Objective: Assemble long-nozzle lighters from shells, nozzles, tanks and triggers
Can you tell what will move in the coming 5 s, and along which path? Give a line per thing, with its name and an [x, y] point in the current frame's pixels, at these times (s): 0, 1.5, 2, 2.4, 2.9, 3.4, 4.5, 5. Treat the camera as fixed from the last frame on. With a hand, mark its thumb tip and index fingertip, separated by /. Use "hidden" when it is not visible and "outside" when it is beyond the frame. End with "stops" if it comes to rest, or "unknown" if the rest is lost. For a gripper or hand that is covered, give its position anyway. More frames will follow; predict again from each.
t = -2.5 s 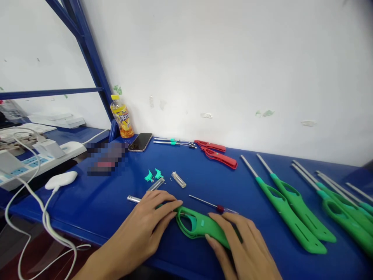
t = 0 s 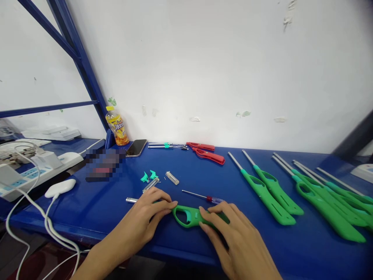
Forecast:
green long-nozzle lighter: [194, 217] [195, 216] [201, 220] [205, 226] [207, 227] [207, 218] [207, 221] [209, 227]
left hand: [168, 207]/[180, 209] [171, 208]/[181, 207] [175, 217]/[186, 209] [171, 221]/[192, 216] [175, 222]/[198, 217] [181, 214]/[192, 210] stops
right hand: [207, 222]/[199, 212] [219, 228]/[209, 214] [227, 226]/[212, 217] [233, 227]/[215, 219] [233, 223]/[216, 220] [231, 225]/[228, 208] [229, 230]/[224, 219] [227, 228]/[222, 218]

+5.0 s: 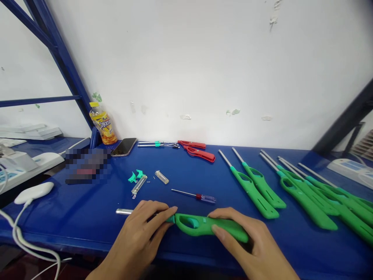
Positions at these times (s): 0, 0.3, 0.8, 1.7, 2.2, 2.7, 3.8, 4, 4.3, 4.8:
green long-nozzle lighter: [197, 226] [199, 226] [198, 228] [196, 225] [196, 227] [193, 224] [188, 223] [184, 220] stops
left hand: [169, 216]/[179, 208] [172, 217]/[179, 207] [158, 218]/[177, 213] [171, 214]/[182, 206] [169, 216]/[179, 213] [169, 223]/[182, 216] [169, 227]/[182, 207] [169, 229]/[180, 205] [154, 206]/[165, 188] [142, 193]/[154, 174]
right hand: [215, 226]/[210, 216] [218, 231]/[213, 208] [213, 231]/[202, 216] [211, 230]/[202, 213] [212, 235]/[204, 216] [211, 236]/[206, 220] [210, 222]/[206, 217] [212, 224]/[208, 212] [202, 235]/[200, 197] [210, 226]/[203, 200]

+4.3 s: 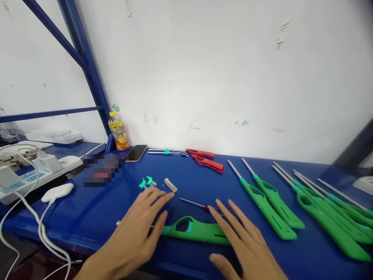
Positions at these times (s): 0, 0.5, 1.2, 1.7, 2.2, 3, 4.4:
small screwdriver with purple and red handle: [206, 208] [206, 208] [223, 207] [224, 209] [237, 211] [226, 197] [214, 190]
left hand: [164, 213]/[175, 196] [153, 199]/[164, 181] [150, 203]/[169, 193] [151, 203]/[168, 199] [157, 203]/[173, 207] [191, 205]/[192, 204] [188, 201]/[183, 197]
right hand: [212, 250]/[210, 208] [220, 241]/[212, 212] [240, 226]/[226, 217] [237, 228]/[231, 215] [254, 220]/[250, 208] [229, 178]/[224, 176] [227, 175]/[224, 173]

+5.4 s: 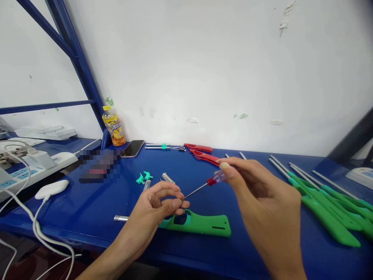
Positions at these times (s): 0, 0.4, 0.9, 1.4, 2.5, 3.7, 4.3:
green long-nozzle lighter: [190, 223] [190, 223] [190, 223] [190, 223] [184, 219] [170, 217] [171, 218]
small screwdriver with purple and red handle: [209, 183] [209, 183] [209, 187] [240, 194] [250, 204] [217, 193] [216, 192]
tiny metal screw: [182, 200] [183, 201] [185, 208] [208, 222] hidden hidden hidden
left hand: [187, 199]/[180, 195] [186, 199]/[180, 197] [189, 206]/[182, 204] [212, 220]/[203, 216] [229, 215]/[231, 199] [192, 221]/[204, 209] [190, 223]/[204, 209]
right hand: [223, 167]/[219, 166] [226, 166]/[217, 159] [226, 170]/[214, 162] [242, 178]/[238, 169] [246, 188]/[236, 193] [212, 180]/[202, 169] [216, 176]/[207, 170]

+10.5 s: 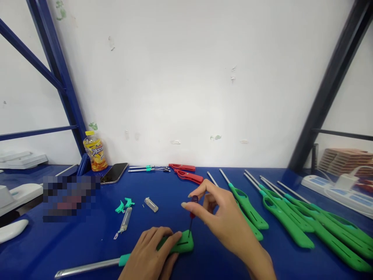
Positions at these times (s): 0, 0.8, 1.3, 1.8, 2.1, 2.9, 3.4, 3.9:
green long-nozzle lighter: [153, 250] [152, 252] [149, 240] [171, 204] [150, 215] [156, 224] [160, 230] [163, 231]
small screwdriver with purple and red handle: [192, 215] [191, 208] [190, 208] [190, 208] [190, 208] [190, 208] hidden hidden
right hand: [182, 205]/[191, 203] [203, 216]/[197, 208] [161, 239]/[160, 257] [173, 190]/[170, 211] [158, 201]/[158, 191] [183, 194]/[179, 204] [174, 205]/[172, 217] [174, 212]/[169, 217]

